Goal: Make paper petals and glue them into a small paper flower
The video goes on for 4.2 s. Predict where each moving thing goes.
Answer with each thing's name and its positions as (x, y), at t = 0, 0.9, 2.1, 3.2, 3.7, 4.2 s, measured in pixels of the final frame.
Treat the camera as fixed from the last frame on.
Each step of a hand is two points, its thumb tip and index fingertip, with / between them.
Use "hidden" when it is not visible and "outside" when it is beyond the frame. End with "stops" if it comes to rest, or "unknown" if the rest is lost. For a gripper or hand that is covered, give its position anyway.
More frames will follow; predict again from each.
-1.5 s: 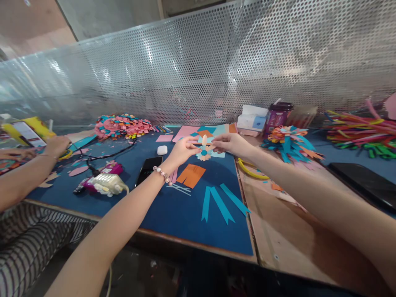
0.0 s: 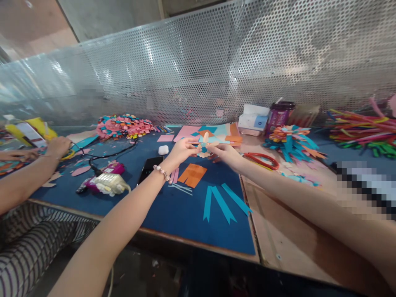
peach paper flower with teal center: (204, 149) (204, 151) (205, 150) (218, 158) (232, 184) (232, 184)
left hand: (202, 151)/(200, 141) (203, 148)/(202, 151) (203, 152)/(202, 153) (184, 148)/(182, 152) (190, 153)/(185, 157) (191, 154)/(186, 156)
right hand: (206, 147)/(207, 153) (208, 150)/(208, 156) (207, 152)/(209, 156) (218, 153)/(226, 152) unknown

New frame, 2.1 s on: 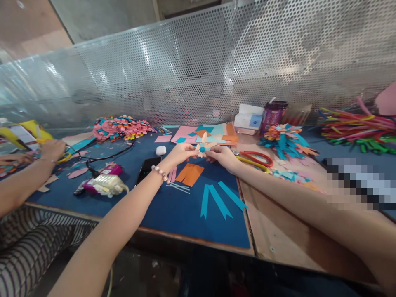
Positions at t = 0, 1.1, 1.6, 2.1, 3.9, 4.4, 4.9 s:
peach paper flower with teal center: (202, 149) (214, 157) (229, 182) stops
left hand: (200, 152)/(199, 153) (181, 148)/(179, 152) (187, 153)/(183, 156) (188, 154)/(183, 156) (190, 161)/(189, 156) (191, 161)/(190, 157) (189, 163)/(192, 161)
right hand: (204, 151)/(206, 156) (213, 152)/(221, 151) unknown

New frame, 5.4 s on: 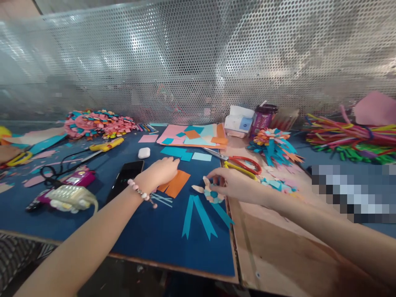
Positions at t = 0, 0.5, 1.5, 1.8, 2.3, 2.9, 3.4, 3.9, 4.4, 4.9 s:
peach paper flower with teal center: (214, 194) (211, 186) (208, 181) (207, 175) (212, 171) (213, 169) (211, 170) (214, 170) (210, 175) (209, 179)
left hand: (173, 170)/(179, 165) (177, 167)/(179, 164) (207, 167)/(205, 172) (204, 160)/(204, 165) (211, 167)/(207, 171) (211, 171)/(207, 175) (209, 170)/(202, 175) (186, 168)/(182, 166) (180, 190)/(190, 174) (183, 189)/(192, 177)
right hand: (212, 185)/(208, 180) (216, 176)/(214, 173) (215, 179)/(219, 157) (214, 174)/(225, 156) (219, 171)/(224, 158) (220, 170)/(222, 162) (216, 174)/(220, 161) (219, 173)/(227, 160) (217, 170)/(228, 164) (221, 171)/(224, 162)

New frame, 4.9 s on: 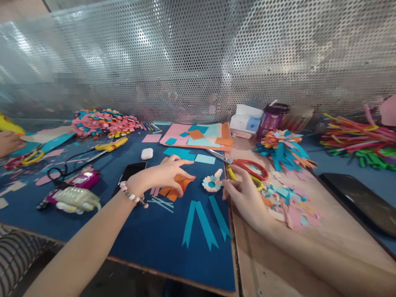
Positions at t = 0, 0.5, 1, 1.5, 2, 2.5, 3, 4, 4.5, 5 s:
small orange paper strip: hidden (188, 184) (188, 184) (187, 185) (190, 182) (193, 180) (192, 179) (192, 179) (198, 186) (198, 182)
left hand: (184, 194)/(194, 181) (166, 179)/(170, 168) (160, 205)/(159, 201) (155, 206)/(158, 205) (182, 194)/(186, 192) (189, 188)/(193, 187) (184, 191)/(188, 188) (183, 199)/(185, 197) (185, 208)/(189, 202) (187, 201)/(190, 197)
right hand: (224, 178)/(228, 167) (222, 181)/(221, 174) (227, 185)/(223, 179) (193, 192)/(187, 186) (191, 195)/(194, 192) (197, 191)/(195, 191) (196, 189)/(195, 187) (193, 190)/(193, 187) (201, 200)/(201, 198) (203, 202)/(201, 199)

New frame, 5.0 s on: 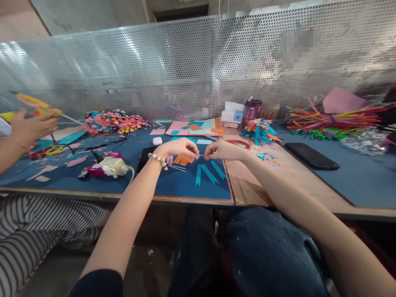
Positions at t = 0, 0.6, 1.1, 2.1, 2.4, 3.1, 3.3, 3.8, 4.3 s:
small orange paper strip: (202, 155) (202, 151) (200, 142) (202, 141) stops
left hand: (197, 158)/(198, 158) (199, 156)/(201, 153) (199, 144)/(199, 143) (199, 142)/(199, 142) (200, 142)/(199, 142) (200, 141)/(201, 143) (201, 143)/(202, 144) stops
right hand: (208, 159)/(206, 159) (206, 155)/(204, 156) (202, 143)/(202, 144) stops

